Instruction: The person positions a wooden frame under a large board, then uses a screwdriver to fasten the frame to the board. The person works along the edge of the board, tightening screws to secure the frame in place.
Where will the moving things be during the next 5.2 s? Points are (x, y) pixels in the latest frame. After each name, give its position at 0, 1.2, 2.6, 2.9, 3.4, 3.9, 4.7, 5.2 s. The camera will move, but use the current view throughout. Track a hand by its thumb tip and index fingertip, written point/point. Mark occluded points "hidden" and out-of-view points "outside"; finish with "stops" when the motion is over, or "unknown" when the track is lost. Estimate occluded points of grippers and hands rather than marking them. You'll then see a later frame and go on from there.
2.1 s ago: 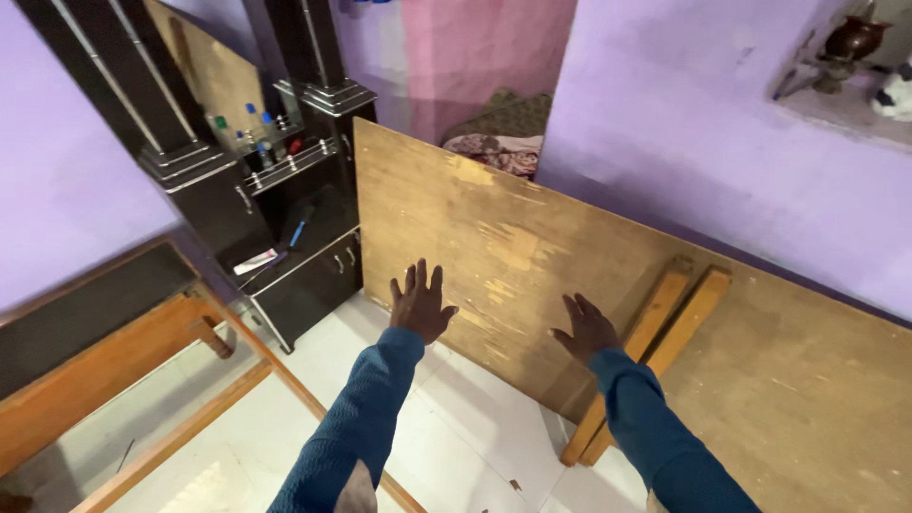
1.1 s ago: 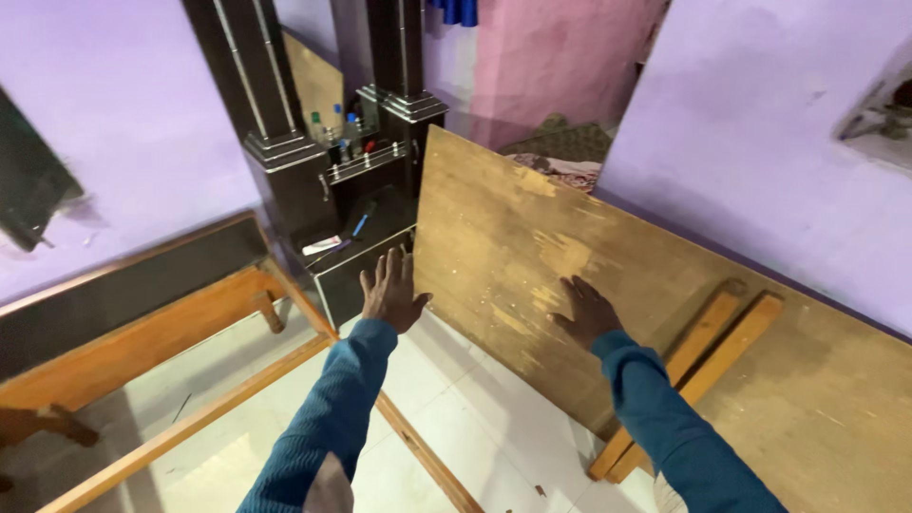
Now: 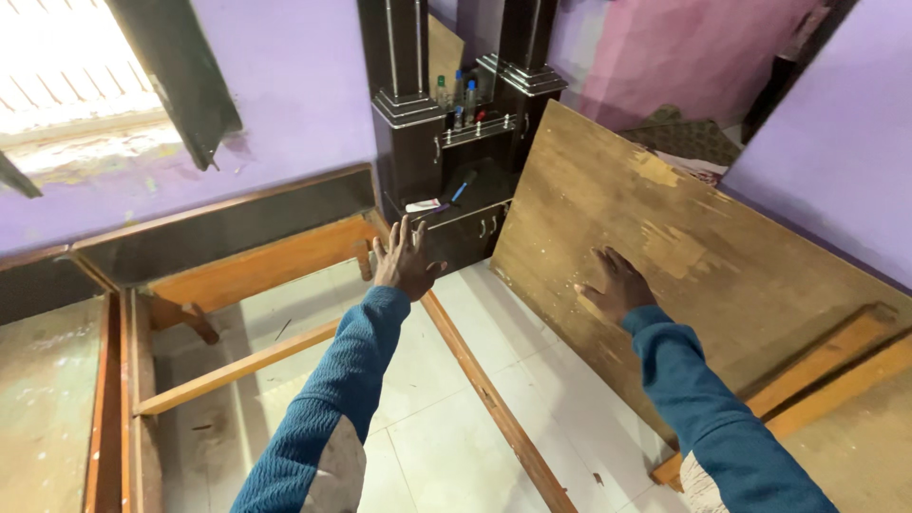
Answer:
left hand: (444, 265)/(419, 220) (353, 309)/(306, 278) (157, 338)/(96, 310) (143, 310)/(83, 285) (109, 284)/(50, 258) (78, 252)/(33, 221) (72, 227)/(17, 205) (66, 221)/(12, 197)
right hand: (580, 287)/(598, 248) (490, 263)/(487, 222) (354, 272)/(355, 230) (334, 246)/(334, 207) (305, 227)/(305, 190) (278, 223)/(287, 187) (254, 186)/(255, 153) (258, 189)/(261, 157)

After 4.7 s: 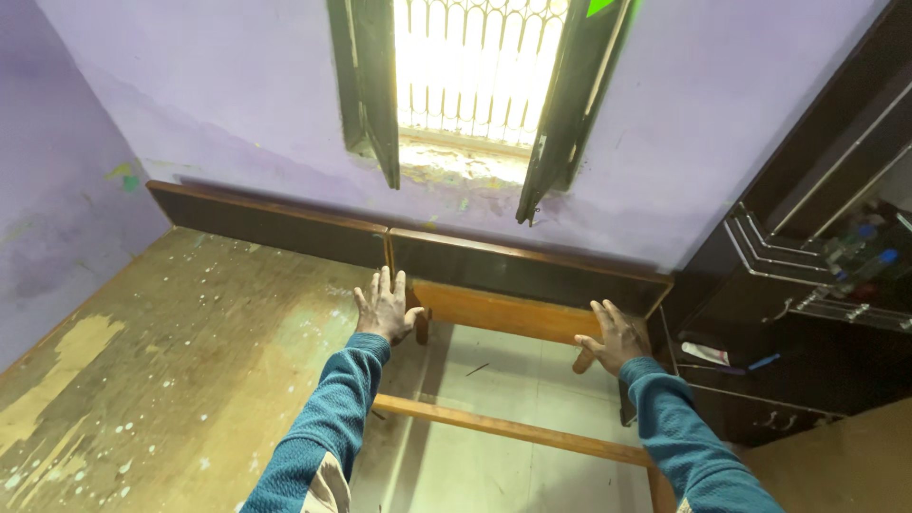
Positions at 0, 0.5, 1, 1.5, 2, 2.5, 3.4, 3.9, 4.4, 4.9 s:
long wooden slat: (506, 429) (506, 429) (506, 429) (506, 429) (506, 429) (506, 429) (506, 429) (506, 429) (506, 429) (519, 407)
left hand: (419, 308)/(397, 270) (418, 300)/(397, 260) (417, 296)/(400, 257) (423, 299)/(407, 262) (427, 311)/(412, 279) (431, 305)/(421, 279) (441, 319)/(431, 295) (447, 336)/(436, 307) (441, 348)/(440, 314) (437, 355)/(440, 333)
right hand: (577, 338)/(595, 301) (576, 337)/(596, 302) (572, 342)/(596, 310) (571, 341)/(593, 309) (554, 343)/(568, 317) (528, 345)/(543, 325) (510, 344)/(521, 326) (508, 351)/(515, 334) (506, 357)/(514, 342) (517, 355)/(517, 351)

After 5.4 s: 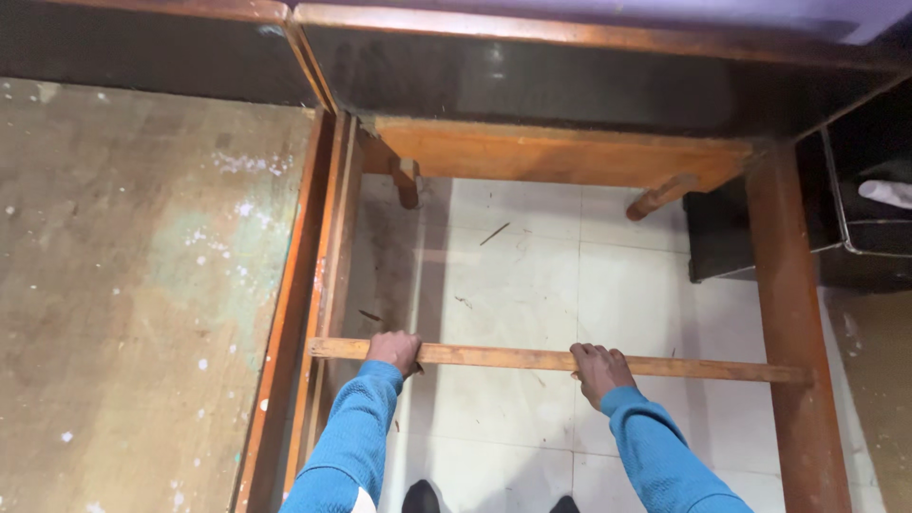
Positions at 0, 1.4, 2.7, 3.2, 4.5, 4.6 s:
long wooden slat: (553, 361) (646, 389) outside outside outside outside
left hand: (420, 374)/(410, 354) outside/(406, 504) outside unknown
right hand: (580, 373)/(578, 360) outside unknown

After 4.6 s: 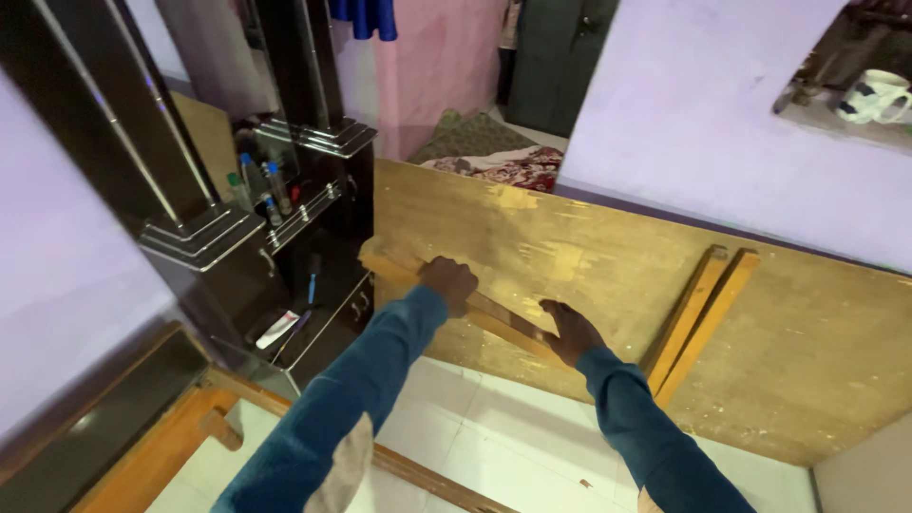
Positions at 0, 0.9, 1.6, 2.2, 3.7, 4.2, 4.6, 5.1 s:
long wooden slat: (503, 323) (584, 372) (640, 384) (661, 381) hidden hidden (694, 313) (688, 331)
left hand: (460, 308)/(459, 293) (616, 323)/(623, 313) (695, 309)/(693, 266) (706, 308)/(708, 310) (729, 253)/(726, 236) (724, 245)/(722, 227) (723, 265)/(726, 225) (705, 256)/(692, 222)
right hand: (541, 334)/(545, 305) (593, 282)/(613, 247) (692, 322)/(703, 301) (701, 337)/(704, 317) (737, 263)/(741, 230) (729, 256)/(741, 222) (743, 260)/(754, 222) (754, 278)/(773, 251)

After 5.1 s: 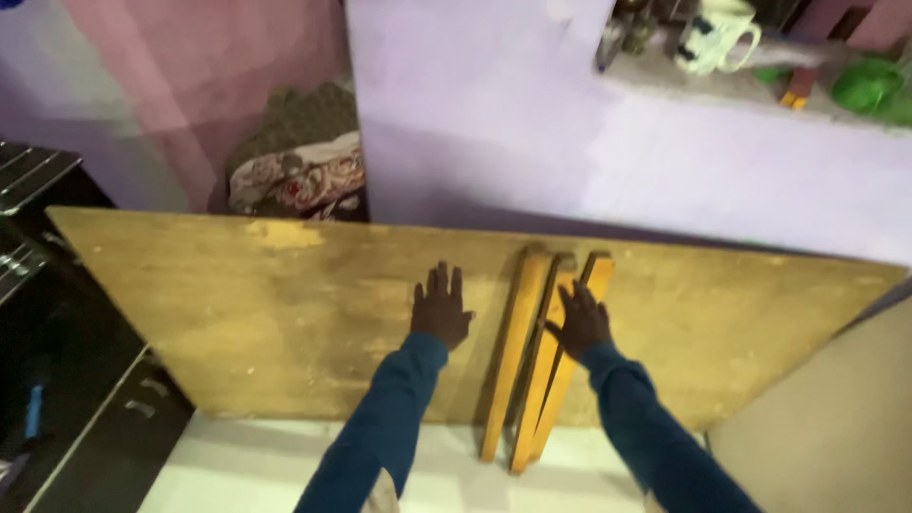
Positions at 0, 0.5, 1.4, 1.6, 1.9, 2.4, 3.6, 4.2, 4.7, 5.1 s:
left hand: (474, 315)/(455, 268) (335, 368)/(304, 314) outside outside outside unknown
right hand: (545, 325)/(565, 287) (508, 387)/(536, 338) (430, 460)/(444, 388) (381, 483)/(396, 406) outside/(252, 471) outside unknown

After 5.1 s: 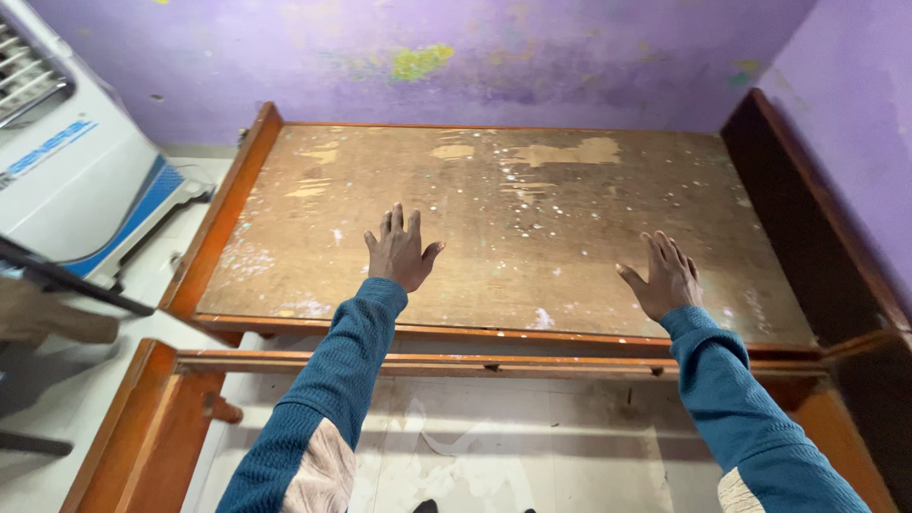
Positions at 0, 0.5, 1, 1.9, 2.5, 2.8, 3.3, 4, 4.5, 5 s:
left hand: (440, 242)/(413, 211) (439, 240)/(406, 212) (443, 232)/(413, 205) (423, 206)/(403, 175) (416, 199)/(398, 168) (406, 195)/(389, 165) (385, 195)/(367, 164) (312, 198)/(286, 167) (294, 201)/(255, 177) (310, 199)/(270, 178)
right hand: (617, 267)/(647, 232) (611, 245)/(633, 209) (610, 243)/(632, 207) (567, 243)/(594, 214) (559, 233)/(588, 204) (543, 228)/(571, 201) (516, 230)/(545, 202) (460, 212)/(481, 179) (442, 176)/(452, 140) (449, 175)/(456, 141)

